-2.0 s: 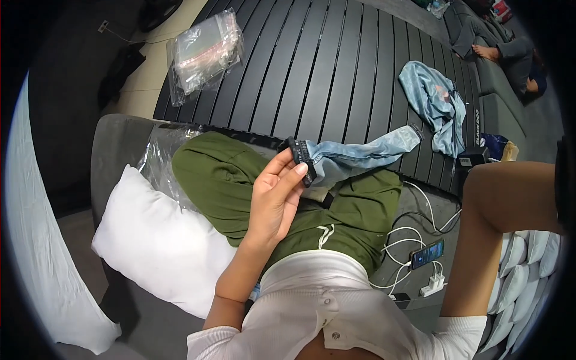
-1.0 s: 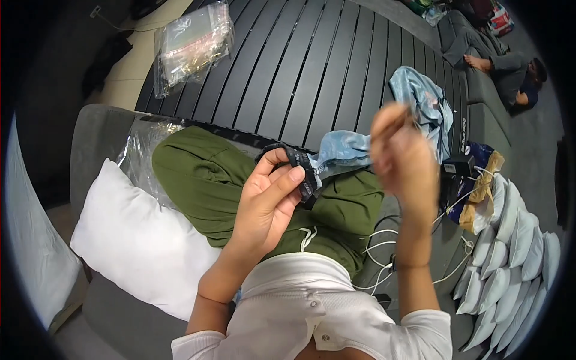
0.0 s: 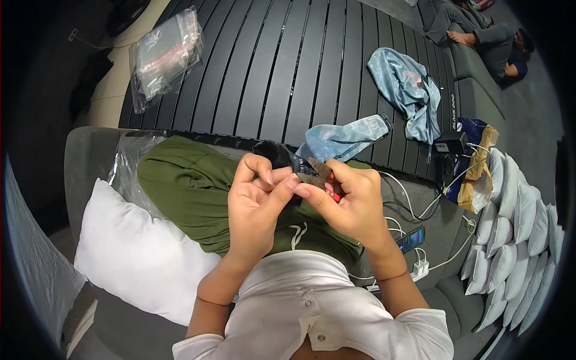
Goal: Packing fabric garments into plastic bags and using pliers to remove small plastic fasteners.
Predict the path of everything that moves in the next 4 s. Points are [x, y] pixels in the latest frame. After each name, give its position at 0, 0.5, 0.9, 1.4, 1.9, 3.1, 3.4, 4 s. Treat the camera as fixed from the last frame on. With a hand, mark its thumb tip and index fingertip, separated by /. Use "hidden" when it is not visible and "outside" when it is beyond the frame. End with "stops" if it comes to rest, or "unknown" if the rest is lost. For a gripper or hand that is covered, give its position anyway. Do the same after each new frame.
light blue fabric sleeve with black cuffs: [338, 141] [337, 140] [326, 141] [314, 141] [299, 145] [286, 190] [286, 210] [287, 214]
red-handled thread snips: [328, 181] [346, 173] [361, 158] [387, 113] hidden [372, 142] [383, 172] [400, 139]
left hand: [292, 181]/[266, 178] [289, 175]/[264, 171] [257, 169]/[257, 156] [237, 162]/[234, 136] [218, 196]/[204, 141] [272, 155]/[279, 132] [331, 186]/[315, 191] [320, 180]/[322, 189]
right hand: [298, 190]/[334, 193] [314, 182]/[344, 188] [334, 160]/[362, 163] [373, 112]/[379, 114] [405, 120]/[403, 119] [355, 159]/[354, 151] [356, 210]/[378, 182] [382, 133]/[385, 142]

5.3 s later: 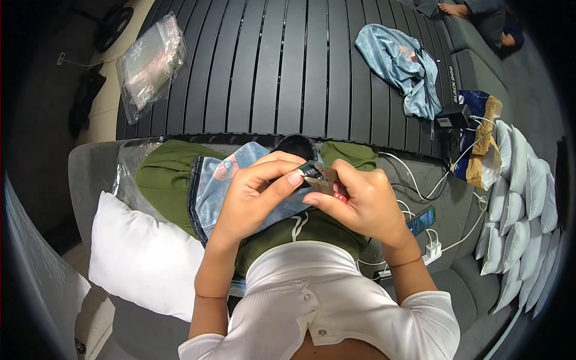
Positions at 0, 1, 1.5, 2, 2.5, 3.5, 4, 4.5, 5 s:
red-handled thread snips: [331, 184] [336, 189] [333, 203] [339, 204] [341, 208] [345, 207] [343, 213] [341, 212] [364, 171]
left hand: [298, 178]/[308, 174] [295, 188]/[306, 181] [291, 202]/[307, 201] [293, 200]/[308, 204] [294, 202]/[309, 206] [297, 208]/[315, 210] [296, 210]/[314, 211] [294, 213]/[308, 213] [293, 213]/[298, 205]
right hand: [306, 203]/[342, 189] [316, 210]/[351, 193] [319, 230]/[357, 200] [326, 228]/[361, 200] [329, 237]/[362, 204] [338, 237]/[365, 202] [335, 243]/[357, 207] [332, 244]/[358, 208] [339, 219]/[343, 170]

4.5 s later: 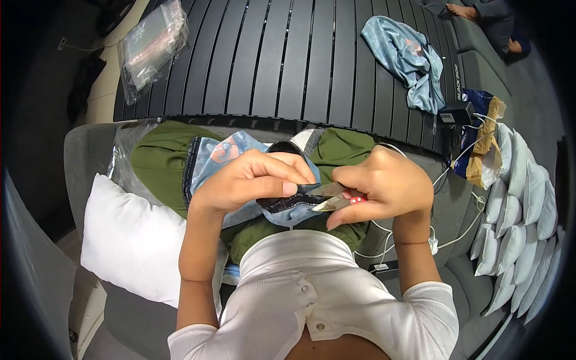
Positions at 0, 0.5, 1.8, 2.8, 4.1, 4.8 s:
light blue fabric sleeve with black cuffs: [241, 145] [234, 146] [278, 186] [268, 186] [291, 188] [295, 188]
red-handled thread snips: [342, 196] [368, 153] [380, 113] [365, 137] [340, 151] [360, 151]
left hand: [293, 193]/[307, 195] [292, 193]/[297, 186] [283, 100]/[299, 145] [288, 135]/[298, 109] [299, 158]/[288, 105] [307, 161]/[311, 127]
right hand: [332, 230]/[360, 193] [341, 202]/[346, 152] [367, 145]/[361, 132] [343, 146]/[356, 150] [314, 165]/[343, 170] [344, 170]/[354, 120]

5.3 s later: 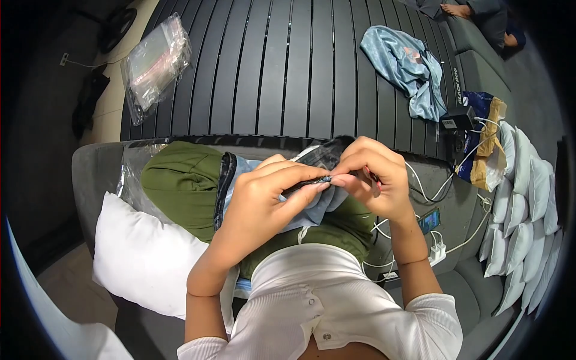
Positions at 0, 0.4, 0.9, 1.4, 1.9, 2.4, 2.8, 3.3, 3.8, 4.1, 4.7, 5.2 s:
light blue fabric sleeve with black cuffs: [306, 214] [305, 214] [298, 222] [301, 223] [304, 221] [305, 220] [306, 220] [306, 218] [297, 214] [287, 204] [474, 189] [469, 169]
red-handled thread snips: [373, 178] [374, 169] [359, 183] [357, 186] [357, 186] [353, 186] [353, 187] [366, 181] [354, 173] [360, 158] hidden [518, 194]
left hand: [316, 189]/[319, 171] [323, 185]/[321, 177] [318, 196]/[322, 183] [312, 195]/[321, 179] [315, 197]/[321, 181] [313, 196]/[323, 179] [314, 196]/[325, 179] [324, 199]/[334, 184] [324, 170]/[324, 172] [279, 132]/[297, 133] [353, 176]/[359, 193] [305, 147]/[310, 143]
right hand: [332, 185]/[339, 172] [338, 177]/[342, 175] [339, 202]/[367, 173] [340, 201]/[368, 182] [340, 202]/[371, 185] [338, 200]/[370, 187] [340, 199]/[374, 189] [348, 196]/[375, 180] [332, 197]/[329, 174] [333, 180]/[343, 161] unknown

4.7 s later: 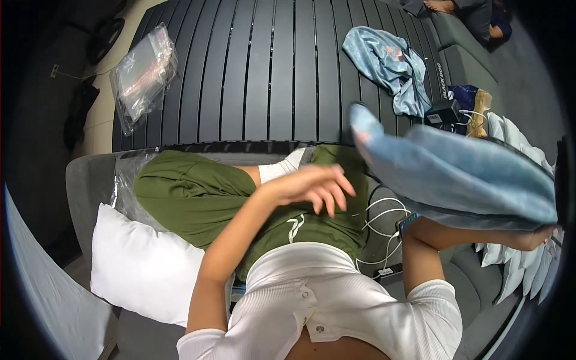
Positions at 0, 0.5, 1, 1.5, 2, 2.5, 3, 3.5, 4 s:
light blue fabric sleeve with black cuffs: [459, 178] [451, 159] [324, 176] [321, 185] [316, 179] [301, 162] [328, 147] stops
red-handled thread snips: [551, 236] [504, 178] [362, 140] [334, 138] [337, 141] [339, 155] [316, 177] [314, 184] [314, 187]
left hand: [337, 175]/[345, 191] [289, 150]/[294, 146] [266, 172]/[268, 167] [276, 182]/[274, 176] [272, 184]/[279, 185] [272, 189]/[278, 185] [269, 184]/[277, 181] [275, 185]/[288, 185] [278, 187]/[289, 188]
right hand: [550, 208]/[553, 189] [521, 176]/[514, 142] [337, 173]/[334, 145] [313, 176]/[303, 152] [309, 162]/[310, 149] [348, 168]/[313, 163] [307, 194]/[321, 184] [300, 204]/[323, 188] [301, 206]/[328, 188]

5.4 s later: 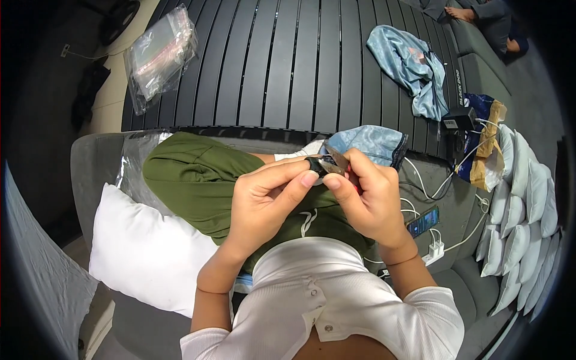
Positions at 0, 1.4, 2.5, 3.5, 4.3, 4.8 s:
light blue fabric sleeve with black cuffs: [362, 142] [342, 152] [341, 174] [342, 146] [348, 167] [352, 143]
red-handled thread snips: [342, 167] hidden [361, 153] [374, 164] [368, 123] [349, 176]
left hand: [311, 177]/[316, 162] [303, 169]/[310, 157] [299, 166]/[302, 162] [314, 180]/[303, 158] [318, 192]/[329, 179] [314, 195]/[328, 165]
right hand: [318, 183]/[346, 181] [344, 174]/[355, 163] [327, 155]/[324, 143] [336, 165]/[343, 160] [344, 137]/[343, 131] [338, 192]/[357, 190]

